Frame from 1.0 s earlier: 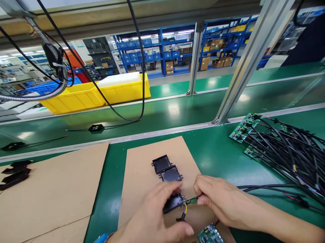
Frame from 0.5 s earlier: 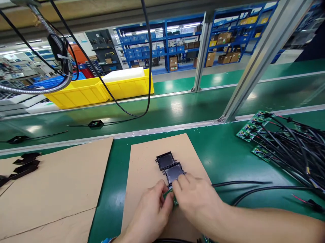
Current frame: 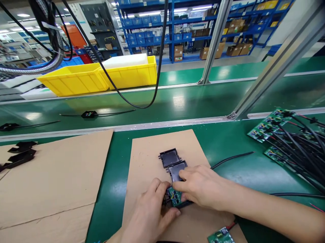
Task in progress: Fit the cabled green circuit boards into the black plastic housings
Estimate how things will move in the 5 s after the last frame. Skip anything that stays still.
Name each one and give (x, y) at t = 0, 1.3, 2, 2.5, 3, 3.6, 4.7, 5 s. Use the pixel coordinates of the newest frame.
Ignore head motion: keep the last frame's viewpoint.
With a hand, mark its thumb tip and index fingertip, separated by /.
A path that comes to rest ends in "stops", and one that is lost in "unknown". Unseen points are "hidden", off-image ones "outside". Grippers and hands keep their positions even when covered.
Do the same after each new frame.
green circuit board with black cables: (175, 196) (183, 194) (182, 197) (183, 195) (183, 194) (180, 187) (179, 184) (180, 184)
black plastic housing: (174, 198) (185, 192) (183, 197) (174, 193) (182, 195) (179, 191) (182, 190) (182, 190)
left hand: (171, 208)/(171, 187) (162, 189)/(162, 205) (161, 197)/(164, 197) (162, 203)/(167, 210) (172, 217)/(183, 204) (178, 211)/(184, 203) (175, 210)/(184, 192) (178, 210)/(186, 193)
right hand: (183, 195)/(180, 190) (181, 191)/(181, 192) (181, 193)/(182, 195) (175, 224)/(178, 217) (188, 211)/(183, 191) (205, 189)/(204, 197) (196, 196)/(195, 197) (196, 201)/(195, 203)

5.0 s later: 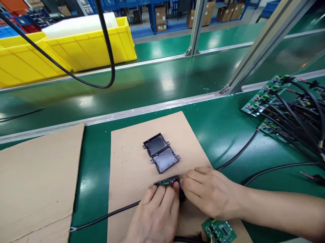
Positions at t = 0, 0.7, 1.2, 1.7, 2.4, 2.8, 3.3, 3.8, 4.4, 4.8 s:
green circuit board with black cables: (168, 184) (146, 162) (85, 100) stops
black plastic housing: (171, 188) (146, 165) (85, 100) stops
black plastic housing: (165, 160) (165, 160) (167, 159) (171, 184) (170, 182) (166, 188) (169, 190) (169, 189) (170, 193) (176, 193)
black plastic housing: (155, 144) (155, 144) (158, 144) (165, 161) (163, 168) stops
green circuit board with black cables: (219, 232) (219, 232) (219, 232) (211, 231) (178, 199) (165, 189) (167, 193) (170, 193) (172, 192) (179, 197)
left hand: (170, 205)/(178, 184) (145, 166)/(142, 144) (168, 154)/(158, 129) (170, 194)/(176, 170) (173, 209)/(175, 214) (157, 203)/(158, 177) (163, 208)/(163, 180) (152, 195)/(161, 192) (152, 200)/(163, 194) (154, 194)/(165, 197)
right hand: (189, 192)/(188, 194) (196, 140)/(188, 140) (216, 141)/(209, 135) (221, 232)/(212, 224) (185, 214)/(173, 200) (172, 189)/(170, 185) (173, 189)/(172, 190) (173, 187)/(175, 189) (167, 198)/(173, 188) (162, 196)/(166, 183)

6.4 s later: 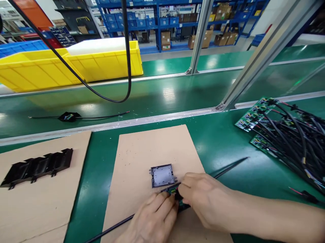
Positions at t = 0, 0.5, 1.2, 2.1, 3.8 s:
black plastic housing: (175, 196) (177, 195) (184, 195) (196, 209) (153, 104)
green circuit board with black cables: (173, 192) (176, 191) (185, 195) hidden (153, 103)
left hand: (174, 212)/(180, 204) (173, 211)/(183, 194) (170, 213)/(184, 190) (182, 210)/(172, 206) (209, 167)/(206, 140)
right hand: (192, 197)/(191, 204) (191, 194)/(193, 199) (191, 191)/(191, 191) (204, 185)/(202, 190) outside

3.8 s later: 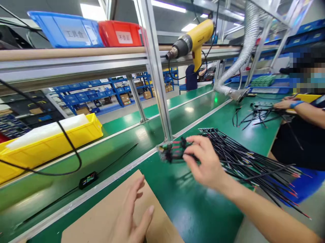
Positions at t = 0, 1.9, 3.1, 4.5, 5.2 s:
green circuit board with black cables: (164, 152) (148, 225) outside outside outside
right hand: (189, 156)/(187, 154) (183, 222)/(178, 210) outside outside (133, 236)/outside

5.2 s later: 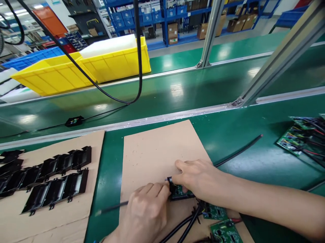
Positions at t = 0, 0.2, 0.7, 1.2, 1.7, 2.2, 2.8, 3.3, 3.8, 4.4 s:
black plastic housing: (179, 188) (179, 189) (180, 188) (182, 179) (181, 177) (182, 175) (186, 174) (192, 175) (188, 179) (125, 105)
green circuit board with black cables: (178, 189) (179, 191) (182, 192) (183, 178) (182, 176) (182, 174) (182, 173) (185, 175) (181, 178) hidden
left hand: (161, 192)/(168, 193) (161, 191)/(166, 186) (158, 196)/(167, 183) (170, 195)/(188, 185) (174, 188)/(184, 182) (171, 188)/(186, 178) (174, 193)/(188, 175) (175, 194)/(189, 173) (157, 192)/(158, 186) (113, 140)/(104, 129)
right hand: (185, 178)/(183, 188) (182, 180)/(181, 186) (171, 193)/(168, 177) (204, 171)/(198, 165) (200, 173)/(200, 177) (193, 170)/(198, 179) (197, 175)/(197, 177) (196, 173)/(197, 174) (204, 168)/(202, 168) (204, 107)/(198, 100)

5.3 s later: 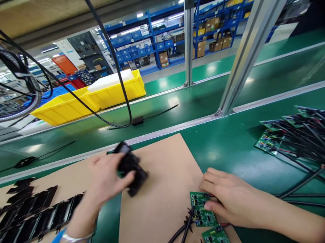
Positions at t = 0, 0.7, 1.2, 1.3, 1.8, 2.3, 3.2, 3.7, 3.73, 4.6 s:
green circuit board with black cables: (200, 200) (182, 195) (178, 199) (178, 201) (179, 202) (180, 201) (174, 204) (186, 195) (186, 195) (181, 193)
black plastic housing: hidden (180, 198) (179, 200) (179, 200) (178, 201) (180, 198) (174, 202) (183, 195) stops
right hand: (210, 198)/(208, 199) (191, 189)/(183, 184) (184, 195)/(182, 197) (184, 196)/(181, 197) (183, 192)/(182, 198) (183, 192)/(184, 197) (169, 190)/(166, 189) (190, 208)/(184, 191) (190, 207)/(183, 191) (196, 190)/(199, 201)

